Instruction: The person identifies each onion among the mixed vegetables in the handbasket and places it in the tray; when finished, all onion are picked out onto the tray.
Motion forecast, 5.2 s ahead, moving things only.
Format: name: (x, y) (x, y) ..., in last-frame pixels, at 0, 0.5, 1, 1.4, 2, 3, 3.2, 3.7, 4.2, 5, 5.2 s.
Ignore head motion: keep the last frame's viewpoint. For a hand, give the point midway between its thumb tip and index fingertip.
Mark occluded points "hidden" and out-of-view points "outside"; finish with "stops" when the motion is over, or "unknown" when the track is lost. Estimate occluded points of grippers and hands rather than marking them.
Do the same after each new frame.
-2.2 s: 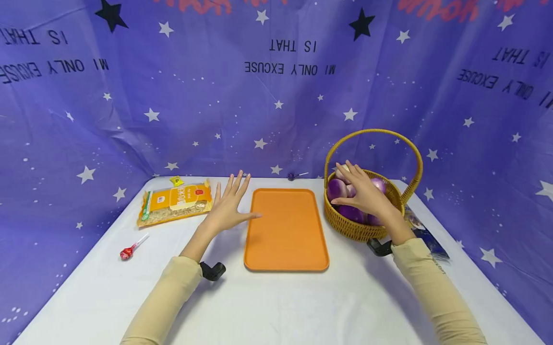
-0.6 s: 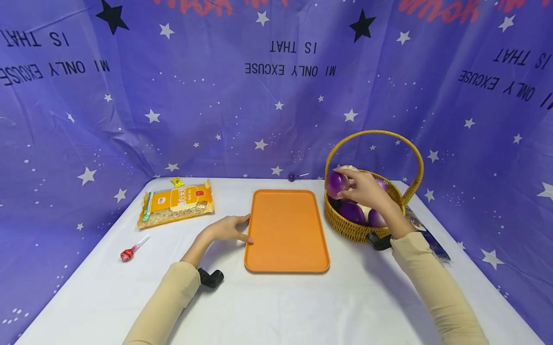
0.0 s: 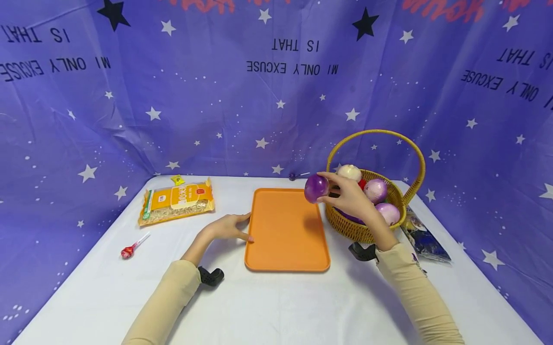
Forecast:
small purple onion: (316, 188) (292, 198) (275, 199) (267, 197) stops
purple and white onion: (388, 214) (388, 214) (388, 214) (388, 214) (388, 214) (388, 214) (388, 214) (388, 214) (387, 216) (370, 197) (353, 196)
right hand: (317, 188) (292, 196) (275, 195) (268, 194) (266, 193) (335, 193) (352, 192) (385, 201) (382, 209) (368, 192) (353, 192)

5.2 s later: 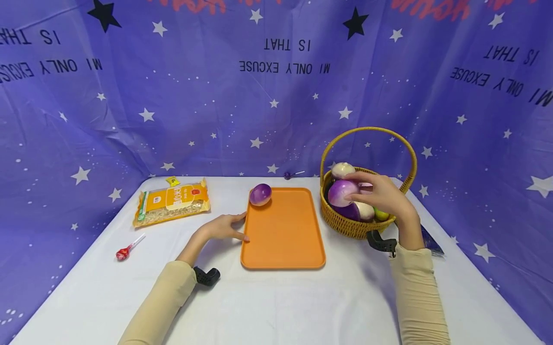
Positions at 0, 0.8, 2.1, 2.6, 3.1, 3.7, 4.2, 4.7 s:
purple and white onion: (343, 193) (287, 204) (285, 189) stops
right hand: (346, 189) (287, 200) (284, 184) (282, 188) (281, 191) (299, 192) (329, 186) (341, 170)

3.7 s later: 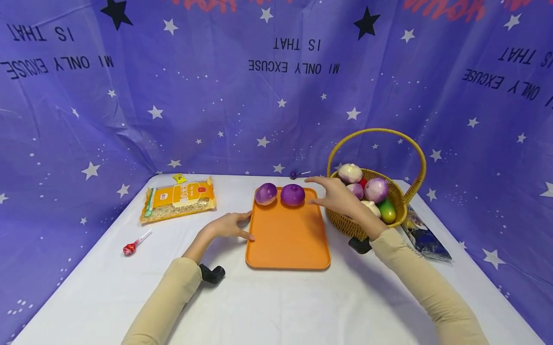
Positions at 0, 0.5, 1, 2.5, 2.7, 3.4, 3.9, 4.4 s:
mostly white onion: (350, 173) (350, 173) (349, 173) (348, 171) (347, 170) (332, 183) (295, 200) (277, 208)
right hand: (306, 192) (336, 187) (349, 171) (347, 169) (348, 168) (332, 183) (295, 199) (273, 208)

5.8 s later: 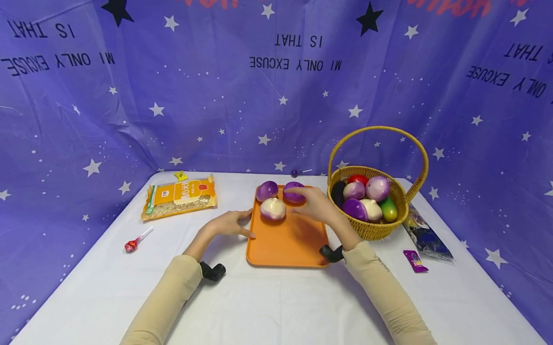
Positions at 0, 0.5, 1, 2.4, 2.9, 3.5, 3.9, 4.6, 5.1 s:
pale lilac onion: (378, 188) (378, 188) (377, 188) (379, 185) (375, 184) (349, 193) (321, 202) (302, 208) (301, 209)
right hand: (286, 201) (328, 186) (367, 180) (377, 183) (373, 182) (350, 193) (322, 201) (302, 204) (302, 206)

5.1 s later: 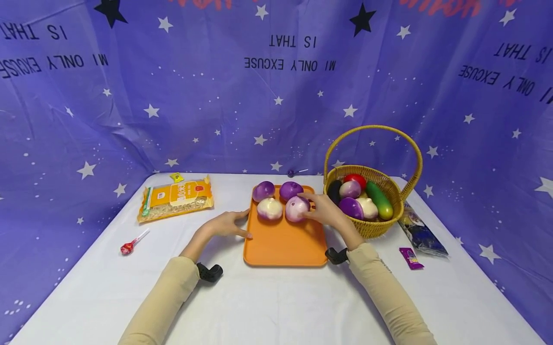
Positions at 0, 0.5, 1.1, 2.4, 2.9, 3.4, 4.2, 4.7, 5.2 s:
dark purple onion: (351, 208) (351, 208) (351, 208) (349, 206) (352, 193) (329, 190) (283, 222) (273, 231) (275, 231)
right hand: (298, 205) (304, 200) (330, 194) (350, 209) (352, 192) (331, 190) (286, 219) (276, 227) (280, 227)

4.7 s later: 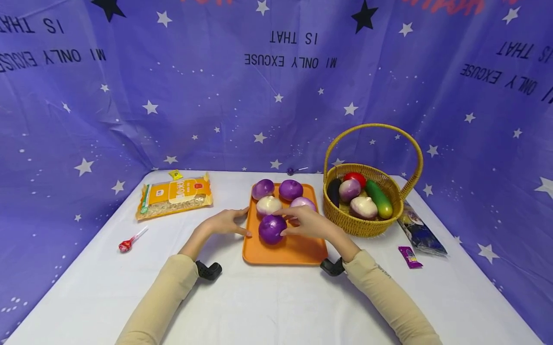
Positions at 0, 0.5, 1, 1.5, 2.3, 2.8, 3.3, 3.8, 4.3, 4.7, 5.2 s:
mauve and cream onion: (349, 190) (349, 190) (349, 190) (349, 190) (349, 190) (348, 189) (350, 181) (341, 181) (320, 201) (310, 224) (305, 233)
right hand: (275, 226) (279, 225) (304, 208) (338, 194) (346, 185) (346, 187) (351, 177) (345, 178) (323, 200) (311, 220) (305, 226)

